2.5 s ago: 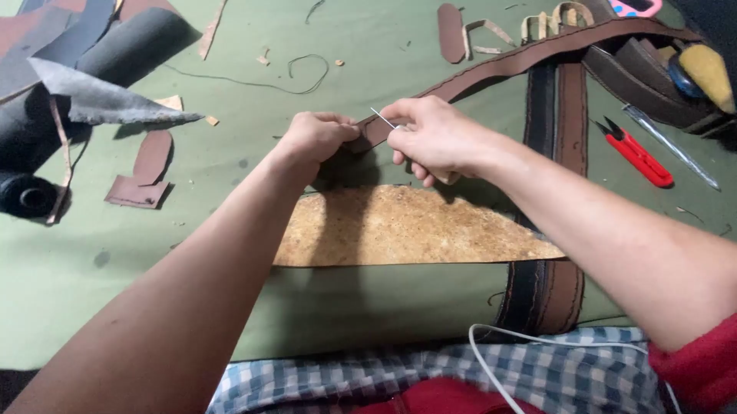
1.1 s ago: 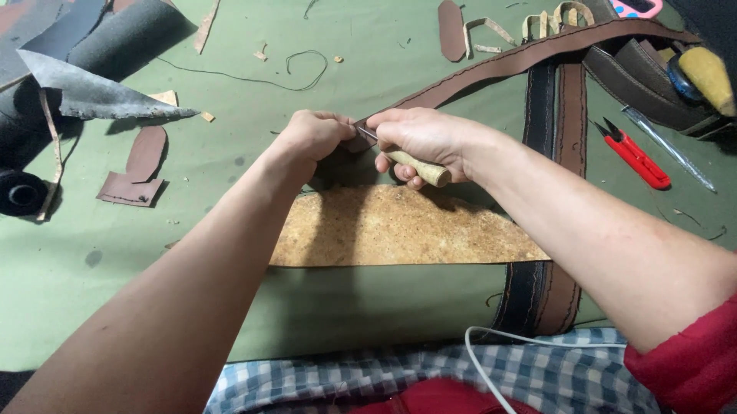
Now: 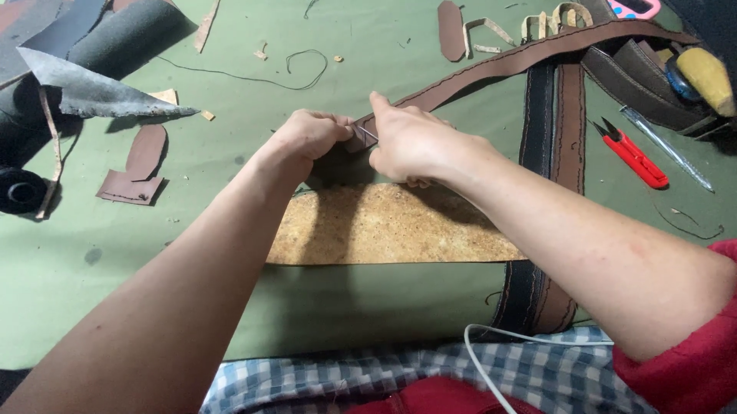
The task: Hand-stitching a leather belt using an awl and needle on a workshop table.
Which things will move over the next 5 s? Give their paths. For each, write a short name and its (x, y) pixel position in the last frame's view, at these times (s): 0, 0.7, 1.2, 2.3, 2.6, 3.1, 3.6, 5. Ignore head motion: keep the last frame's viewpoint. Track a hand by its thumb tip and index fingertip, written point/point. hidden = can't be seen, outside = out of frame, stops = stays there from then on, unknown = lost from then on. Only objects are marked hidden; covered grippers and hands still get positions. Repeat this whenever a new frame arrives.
long brown leather belt: (504, 63) (509, 65) (516, 71) (504, 84) stops
wooden-handled awl: (394, 152) (413, 145) (401, 163) (382, 163) (377, 164) (368, 158) (369, 159) (384, 165)
black stitching thread: (303, 189) (266, 180) (277, 178) hidden hidden hidden hidden (241, 192)
left hand: (351, 131)/(356, 125) (358, 137)/(362, 130) (345, 124)/(345, 125) (337, 117)/(337, 118) (332, 124)/(334, 122) (330, 123)/(332, 121) (334, 128)/(333, 118) (337, 119)/(350, 108)
right hand: (382, 149)/(382, 102) (385, 138)/(372, 121) (371, 134)/(366, 121) (358, 127)/(360, 111) (355, 152)/(367, 104) (351, 139)/(361, 96) (347, 141)/(364, 106) (357, 144)/(374, 110)

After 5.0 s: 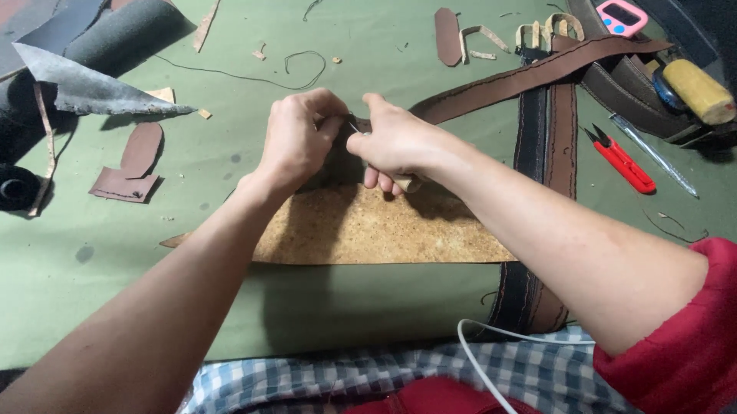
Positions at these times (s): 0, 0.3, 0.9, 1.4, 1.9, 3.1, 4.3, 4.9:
long brown leather belt: (500, 87) (500, 86) (498, 85) (501, 86) (502, 88) (494, 92) (499, 87) (484, 86)
wooden-handled awl: (383, 164) (381, 163) (370, 154) (374, 162) (377, 152) (370, 155) (374, 160) (347, 146)
black stitching thread: (240, 190) (295, 190) (296, 190) (245, 179) (258, 174) (255, 178) (292, 174) hidden
left hand: (336, 119)/(350, 108) (334, 117)/(350, 108) (339, 123)/(351, 117) (337, 120)/(346, 109) (335, 110)/(335, 100) (343, 125)/(337, 137) (306, 97)/(311, 90) (316, 133)/(320, 129)
right hand: (358, 142)/(373, 111) (357, 142)/(374, 109) (350, 127)/(350, 125) (350, 134)/(364, 108) (357, 133)/(350, 101) (349, 124)/(349, 114) (354, 135)/(372, 92) (340, 126)/(353, 99)

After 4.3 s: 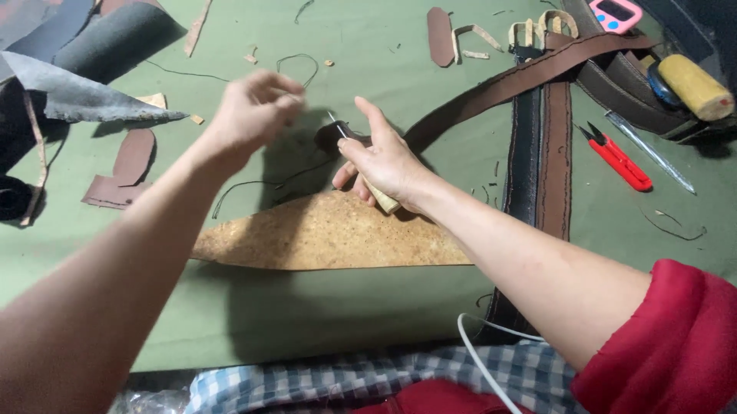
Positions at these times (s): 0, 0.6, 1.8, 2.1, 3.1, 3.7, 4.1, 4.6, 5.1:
long brown leather belt: (491, 93) (476, 91) stops
wooden-handled awl: (365, 167) (337, 153) (340, 153) (341, 156) (341, 169) stops
black stitching thread: (283, 181) hidden (234, 189) (238, 187) (286, 168) stops
left hand: (297, 103)/(302, 95) (307, 139)/(311, 135) (309, 130)/(312, 128) (312, 131)/(314, 128) (288, 126)/(300, 101) (302, 111)/(301, 114) (290, 103)/(290, 110) (291, 120)/(292, 122) (311, 98)/(300, 109)
right hand: (344, 142)/(363, 97) (330, 133)/(343, 106) (329, 138)/(336, 144) (329, 148)/(336, 147) (325, 144)/(331, 110) (327, 146)/(332, 112) (329, 149)/(323, 118) (330, 150)/(314, 127) (334, 150)/(318, 126)

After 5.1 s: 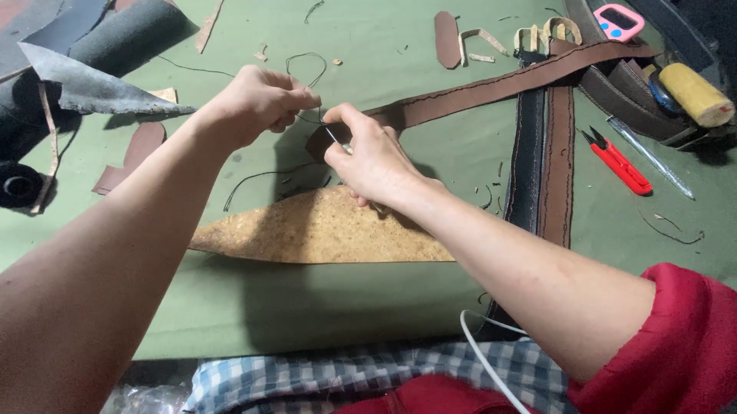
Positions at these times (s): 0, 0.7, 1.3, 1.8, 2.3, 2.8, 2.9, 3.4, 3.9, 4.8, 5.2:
long brown leather belt: (481, 92) (480, 92) (479, 93) (480, 90) (478, 91) (477, 92) (479, 92) (472, 92) stops
wooden-handled awl: (351, 164) (351, 164) (349, 168) (356, 156) (355, 148) (451, 120) (460, 127) (458, 137) stops
black stitching thread: (288, 170) (293, 169) (315, 157) (318, 146) (313, 145) (327, 134) (328, 133) (334, 155) stops
left hand: (318, 99)/(307, 109) (295, 123)/(299, 117) (316, 129)/(314, 123) (315, 130)/(315, 123) (313, 130)/(314, 132) (299, 121)/(300, 131) (299, 117)/(290, 129) (301, 118)/(299, 128) (306, 117)/(310, 122) (314, 122)/(311, 124) (312, 124)/(310, 125)
right hand: (341, 148)/(326, 126) (340, 149)/(340, 108) (329, 137)/(328, 129) (342, 134)/(333, 135) (331, 132)/(323, 125) (440, 113)/(434, 102) (438, 137)/(433, 114) (311, 116)/(321, 120) (319, 117)/(313, 126) (311, 120)/(320, 125) (316, 132)/(326, 129)

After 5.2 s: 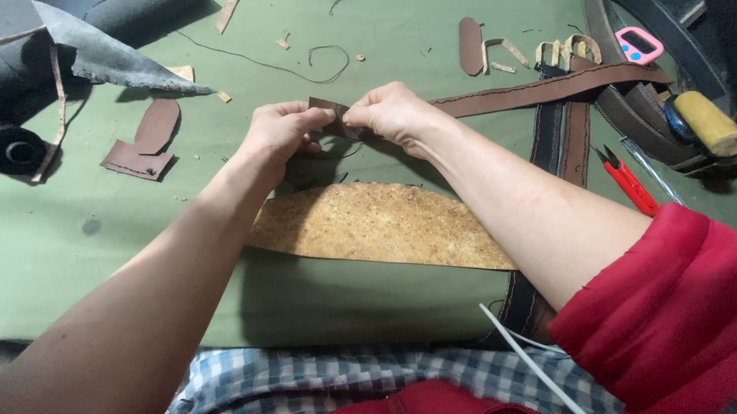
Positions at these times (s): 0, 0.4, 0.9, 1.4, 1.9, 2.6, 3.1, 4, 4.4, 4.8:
left hand: (333, 117)/(330, 119) (329, 116)/(316, 106) (332, 129)/(333, 121) (323, 132)/(312, 124) (323, 129)/(315, 125) (318, 126)/(314, 133) (319, 125)/(314, 133) (318, 128)/(313, 120) (317, 121)/(315, 125) (314, 122)/(316, 129)
right hand: (338, 126)/(347, 124) (343, 128)/(348, 120) (337, 126)/(344, 119) (344, 127)/(347, 118) (352, 134)/(341, 122) (325, 116)/(325, 118) (325, 121)/(322, 122) (325, 117)/(327, 123) stops

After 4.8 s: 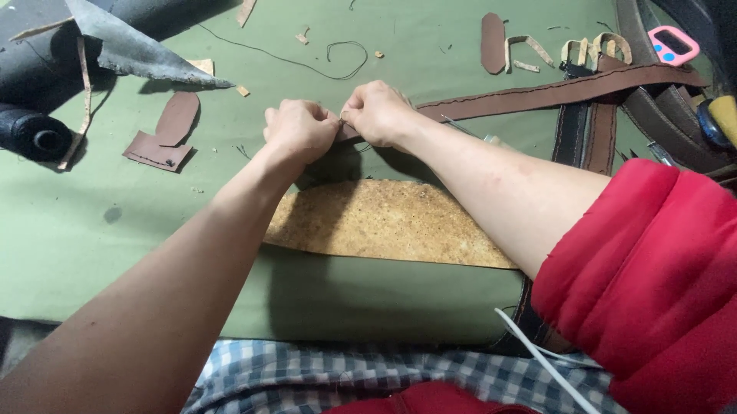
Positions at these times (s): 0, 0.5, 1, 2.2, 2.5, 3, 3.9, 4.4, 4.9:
left hand: (331, 117)/(332, 124) (331, 119)/(332, 123) (332, 125)/(332, 127) (329, 126)/(332, 124) (318, 135)/(339, 122) (321, 137)/(339, 123) (331, 127)/(333, 133) (320, 127)/(325, 125) (328, 127)/(335, 123)
right hand: (346, 112)/(345, 119) (368, 107)/(360, 101) (368, 135)/(369, 139) (346, 123)/(347, 127) (341, 119)/(347, 123) (351, 124)/(357, 126) (352, 126)/(348, 125) stops

